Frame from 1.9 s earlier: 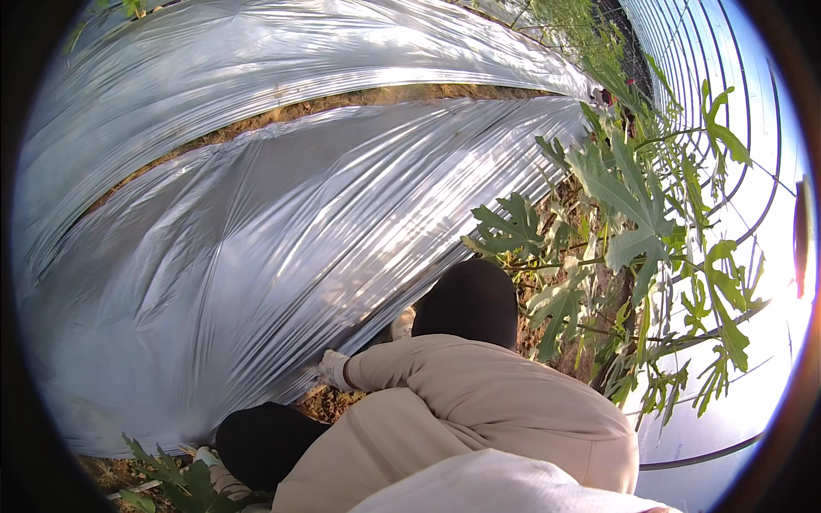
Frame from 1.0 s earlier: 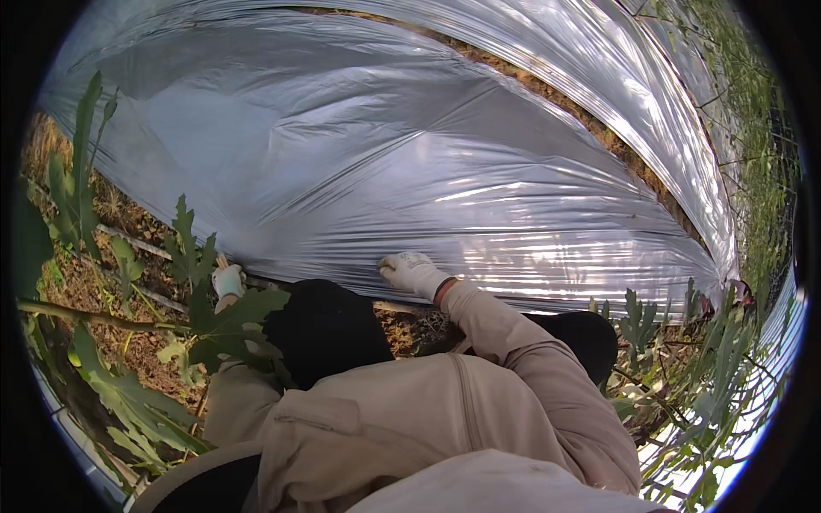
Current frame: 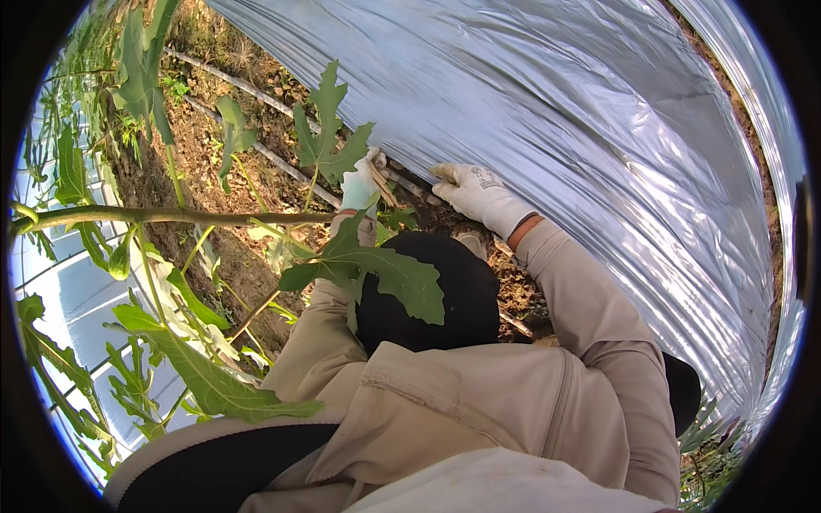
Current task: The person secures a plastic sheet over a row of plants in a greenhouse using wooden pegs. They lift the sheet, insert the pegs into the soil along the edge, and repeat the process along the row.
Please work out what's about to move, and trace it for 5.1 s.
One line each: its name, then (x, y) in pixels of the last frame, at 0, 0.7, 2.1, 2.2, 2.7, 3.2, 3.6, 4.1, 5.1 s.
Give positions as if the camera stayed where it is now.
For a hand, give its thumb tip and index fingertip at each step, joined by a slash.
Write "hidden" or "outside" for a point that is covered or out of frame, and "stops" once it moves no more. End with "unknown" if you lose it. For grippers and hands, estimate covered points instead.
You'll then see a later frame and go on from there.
silver plastic sheet: (539, 115) (536, 112) (603, 184) (593, 183) (550, 145) (531, 132) (490, 124) (472, 114) (479, 114)
bundle of wooden pegs: (380, 183) (380, 180) hidden hidden (347, 125) (390, 123) (368, 130) (358, 156) (332, 122)
wooden peg: hidden hidden (516, 237) (507, 241) (496, 233) (468, 230) (426, 221) (412, 210) (414, 211)
left hand: (374, 151)/(374, 151) (360, 155)/(362, 154) (341, 141)/(339, 141) (342, 134)/(338, 136) (350, 145)/(341, 138) (373, 139)/(366, 133) (369, 153)/(365, 151) (374, 156)/(371, 156) (337, 104)/(338, 106)
right hand: (438, 189)/(435, 174) (398, 197)/(398, 194) (544, 240)/(538, 235) (534, 241)/(529, 237) (518, 236)/(514, 233) (492, 236)/(487, 230) (454, 225)/(445, 210) (433, 200)/(425, 192) (433, 202)/(423, 182)

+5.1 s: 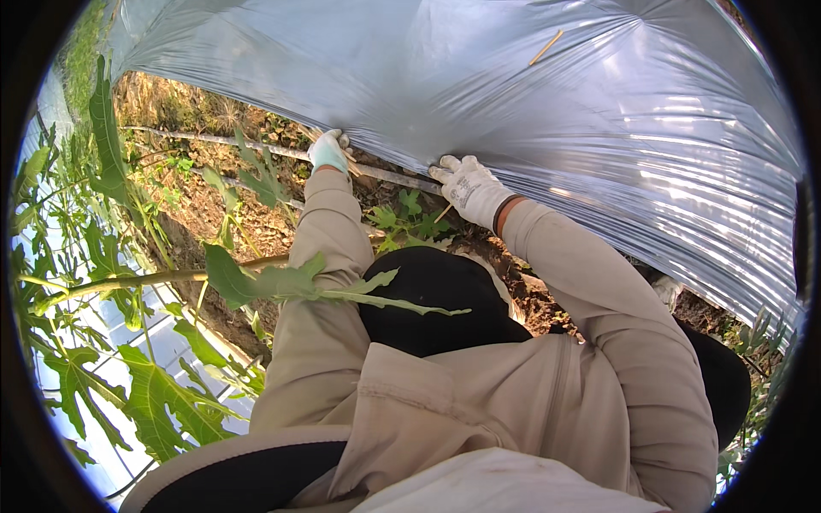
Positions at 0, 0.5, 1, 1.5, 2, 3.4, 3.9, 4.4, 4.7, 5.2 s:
silver plastic sheet: (475, 90) (465, 106) (473, 103) (495, 79) (483, 77) (484, 82) (483, 78) (477, 74) (472, 75) (476, 83)
bundle of wooden pegs: (336, 149) (330, 168) (329, 167) (327, 153) (332, 149) stops
wooden peg: (445, 212) (445, 224) (438, 225) (426, 173) (420, 173) hidden (399, 174) (416, 171) stops
left hand: (335, 130)/(336, 131) (339, 155)/(339, 154) (342, 160)/(339, 162) (347, 156)/(342, 158) (349, 154)/(344, 154) stops
right hand: (461, 197)/(445, 180) (467, 211)/(457, 206) (458, 213)/(450, 206) (446, 181)/(447, 178) (436, 174)/(441, 169) (410, 174)/(434, 172) (403, 172)/(428, 174) (421, 169)/(418, 164) (422, 169)/(428, 166) (422, 158)/(431, 175)

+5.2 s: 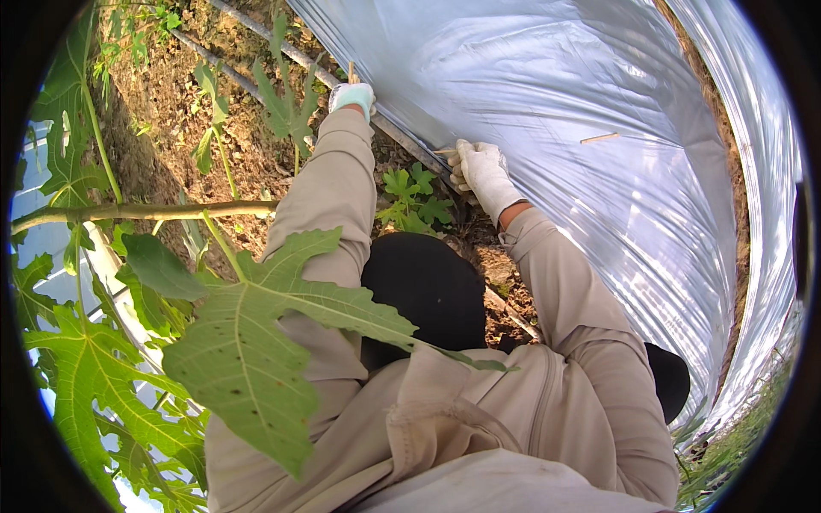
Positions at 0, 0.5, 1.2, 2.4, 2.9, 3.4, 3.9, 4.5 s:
silver plastic sheet: (539, 109) (547, 114) (554, 102) (543, 100) (536, 105) (654, 158) (768, 338) hidden
bundle of wooden pegs: (353, 76) (352, 75) (353, 77) (355, 75) (354, 75) (354, 73) (358, 53) (536, 194)
wooden peg: (446, 151) (454, 166) (448, 163) hidden hidden hidden hidden hidden
wooden peg: (599, 137) (599, 137) (599, 137) (599, 137) (599, 137) (599, 137) (599, 137) (578, 145)
left hand: (370, 93)/(362, 91) (368, 95)/(361, 94) (369, 96)/(362, 94) (370, 94)/(367, 96) (369, 96)/(366, 96) (365, 91)/(361, 88) (379, 78)/(377, 79) (535, 226)/(517, 213)
right hand: (458, 141)/(455, 162) (467, 166)/(455, 179) (459, 178)/(461, 182) (455, 144)/(455, 141) (426, 159)/(426, 159) (598, 149)/(607, 138) (630, 179)/(633, 158) (582, 143)/(579, 126)

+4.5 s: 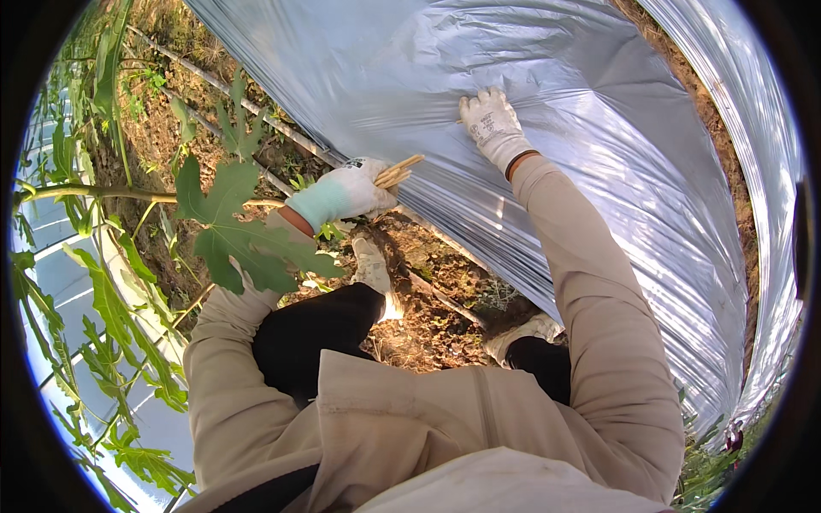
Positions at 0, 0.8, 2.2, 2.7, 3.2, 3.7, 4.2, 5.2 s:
bundle of wooden pegs: (393, 173) (374, 368) hidden hidden hidden hidden outside outside
wooden peg: (462, 121) (471, 123) hidden hidden hidden hidden hidden (155, 416)
left hand: (393, 201)/(381, 192) (395, 376)/(390, 346) outside unknown
right hand: (473, 118)/(469, 103) (493, 121)/(470, 99) outside unknown

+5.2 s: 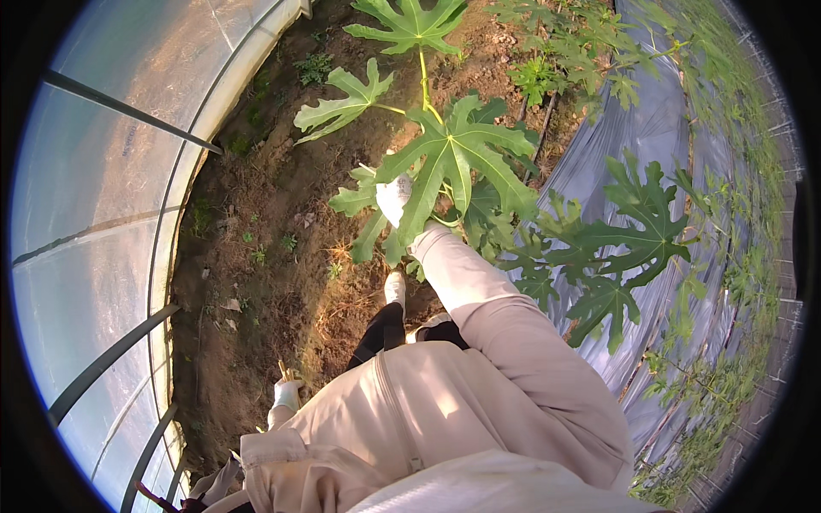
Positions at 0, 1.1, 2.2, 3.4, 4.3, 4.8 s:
bundle of wooden pegs: (285, 376) (427, 83) outside outside outside outside
wooden peg: (367, 168) (600, 207) outside (622, 20) (636, 37) (641, 43)
left hand: (302, 379)/(300, 375) (439, 92)/(436, 91) outside outside outside outside
right hand: (393, 205)/(398, 205) (599, 207)/(599, 214) outside (621, 15)/(621, 24) (578, 23)/(575, 25) (640, 38)/(637, 43)

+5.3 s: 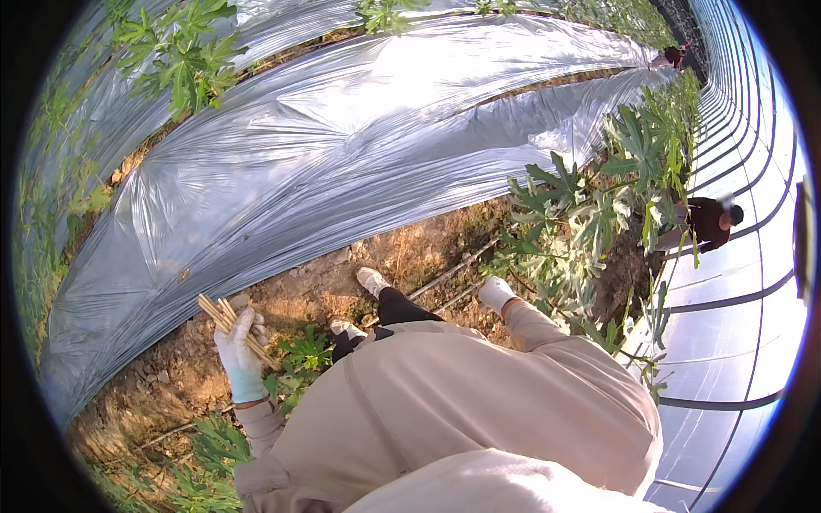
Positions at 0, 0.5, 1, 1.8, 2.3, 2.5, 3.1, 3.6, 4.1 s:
bundle of wooden pegs: (233, 327) (242, 316) (253, 321) (288, 309) (296, 312) (292, 317) (290, 320) (291, 315) (283, 284)
left hand: (245, 310)/(243, 303) (258, 307)/(256, 291) (275, 317)/(270, 301) (311, 309)/(307, 295) (320, 311)/(314, 299) (317, 314)/(311, 303) (313, 316)/(307, 305) (316, 311)/(312, 302) (307, 280)/(305, 268)
right hand: (481, 294)/(481, 293) (456, 316)/(458, 314) (457, 305)/(457, 303) (469, 306)/(465, 299) (474, 302)/(474, 302) (475, 301)/(475, 299) (466, 304)/(469, 302) (471, 297)/(472, 292) (478, 243)/(476, 237)

